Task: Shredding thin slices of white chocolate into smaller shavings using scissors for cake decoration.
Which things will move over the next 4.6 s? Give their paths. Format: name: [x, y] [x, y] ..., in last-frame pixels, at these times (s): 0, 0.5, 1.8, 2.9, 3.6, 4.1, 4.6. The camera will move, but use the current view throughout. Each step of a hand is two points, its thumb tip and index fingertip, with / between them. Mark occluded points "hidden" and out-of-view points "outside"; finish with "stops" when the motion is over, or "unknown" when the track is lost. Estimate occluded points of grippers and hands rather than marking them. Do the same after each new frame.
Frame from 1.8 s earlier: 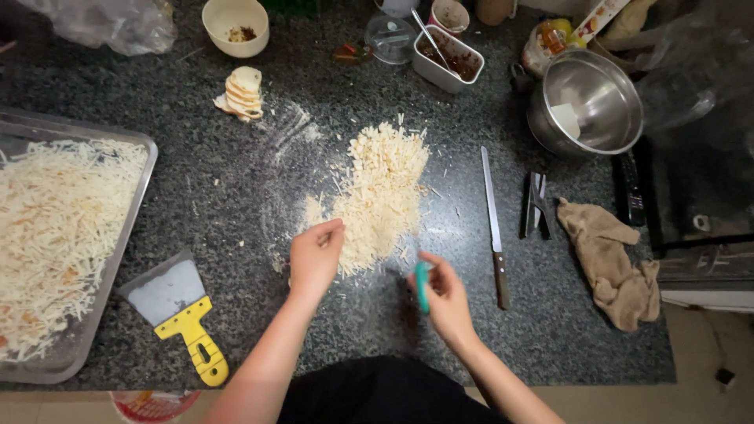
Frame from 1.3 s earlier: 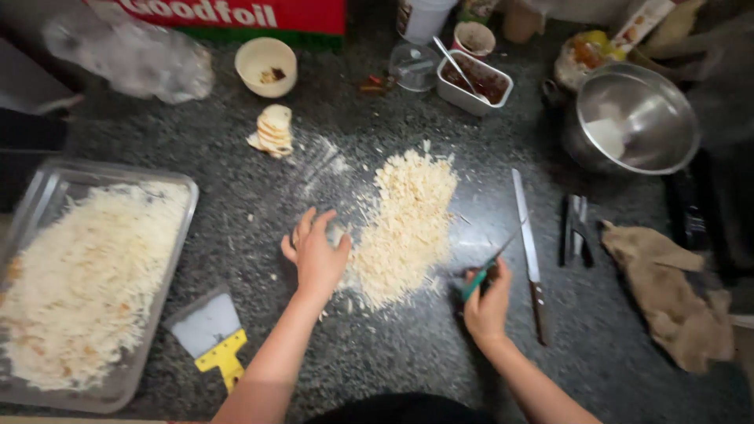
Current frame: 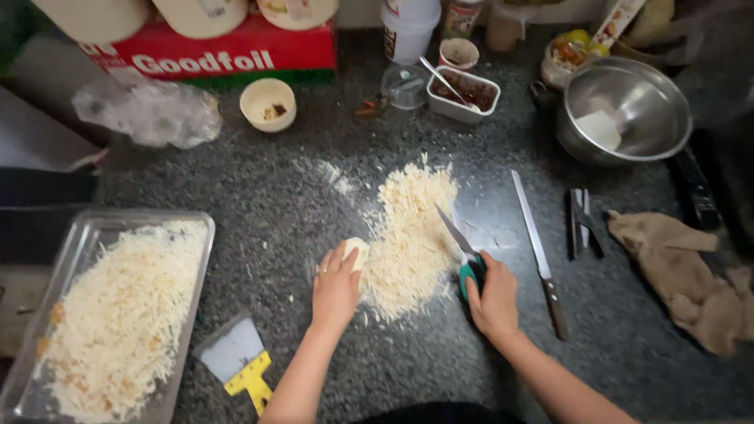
teal-handled scissors: [469, 253] [471, 265] [425, 338] [427, 330] stops
stack of white chocolate slices: [351, 254] [351, 284] [324, 304] stops
thin white chocolate slice: hidden hidden [350, 285] [378, 283] stops
left hand: [358, 277]/[355, 253] [361, 304]/[343, 275] [357, 288]/[350, 293] [384, 290]/[374, 292] [383, 294]/[386, 290] [387, 289]/[382, 291] [388, 290]/[382, 292]
right hand: [468, 281]/[482, 254] [474, 293]/[479, 268] [427, 366]/[424, 331] [437, 350]/[428, 333] [432, 363]/[420, 338] [432, 355]/[426, 333] [435, 353]/[426, 333]

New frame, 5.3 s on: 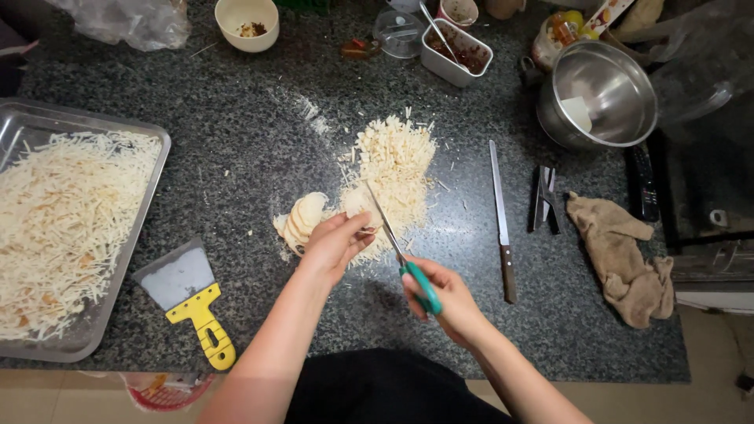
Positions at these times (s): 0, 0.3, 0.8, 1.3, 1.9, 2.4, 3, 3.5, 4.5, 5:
left hand: [367, 216]/[362, 218] [369, 213]/[364, 216] [370, 215]/[363, 217] [358, 201]/[348, 203] [360, 202]/[357, 213] [368, 208]/[359, 208] [361, 205]/[358, 212] [367, 204]/[361, 215] [361, 206]/[358, 211] [362, 208]/[357, 212]

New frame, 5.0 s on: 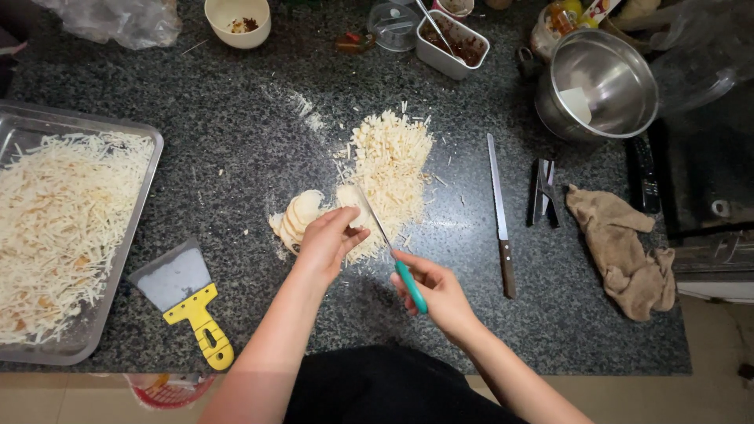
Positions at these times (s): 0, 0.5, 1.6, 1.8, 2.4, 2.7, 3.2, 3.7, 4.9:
thin white chocolate slice: [352, 204] [354, 208] [345, 226] [343, 225] [353, 208] stops
left hand: [357, 207]/[353, 211] [361, 212]/[358, 213] [349, 221]/[345, 228] [346, 222]/[342, 227] [354, 213]/[339, 211] [356, 214]/[347, 213] [356, 209]/[347, 210] stops

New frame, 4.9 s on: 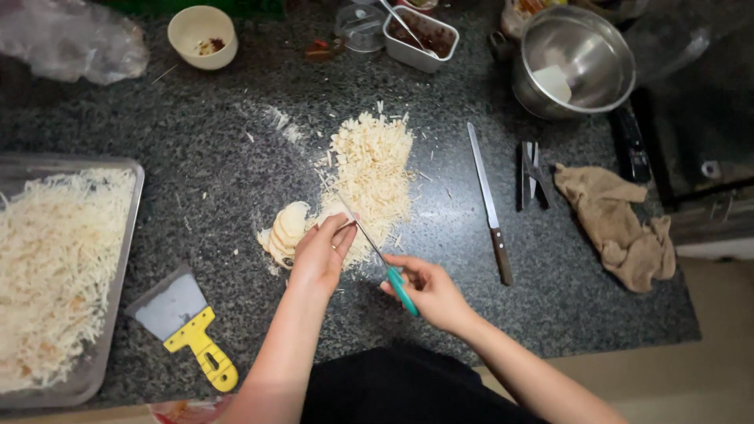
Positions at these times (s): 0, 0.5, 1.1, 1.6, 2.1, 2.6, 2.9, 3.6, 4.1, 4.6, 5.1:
left hand: [345, 215]/[336, 216] [342, 215]/[334, 214] [338, 218]/[336, 215] [337, 218]/[334, 217] [336, 217]/[335, 215] [331, 219]/[333, 218] [328, 214]/[334, 214] [328, 215]/[333, 214] [325, 213]/[332, 214] stops

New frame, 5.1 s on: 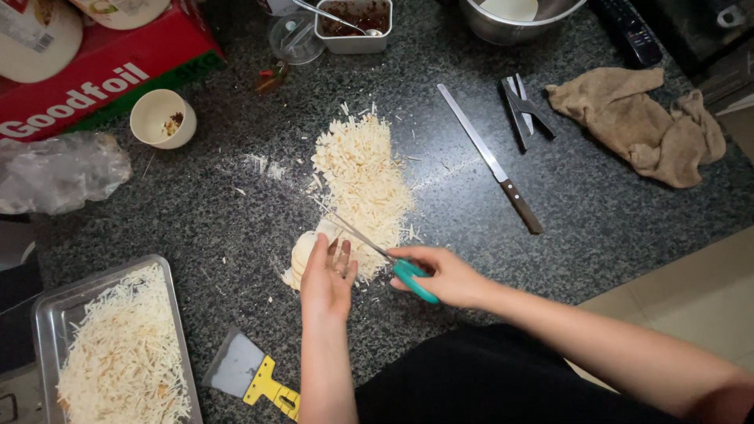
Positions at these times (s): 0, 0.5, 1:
teal-handled scissors: [386, 256] [382, 255] [401, 236]
right hand: [394, 286]/[388, 250] [391, 287]/[386, 252] [409, 264]/[405, 231]

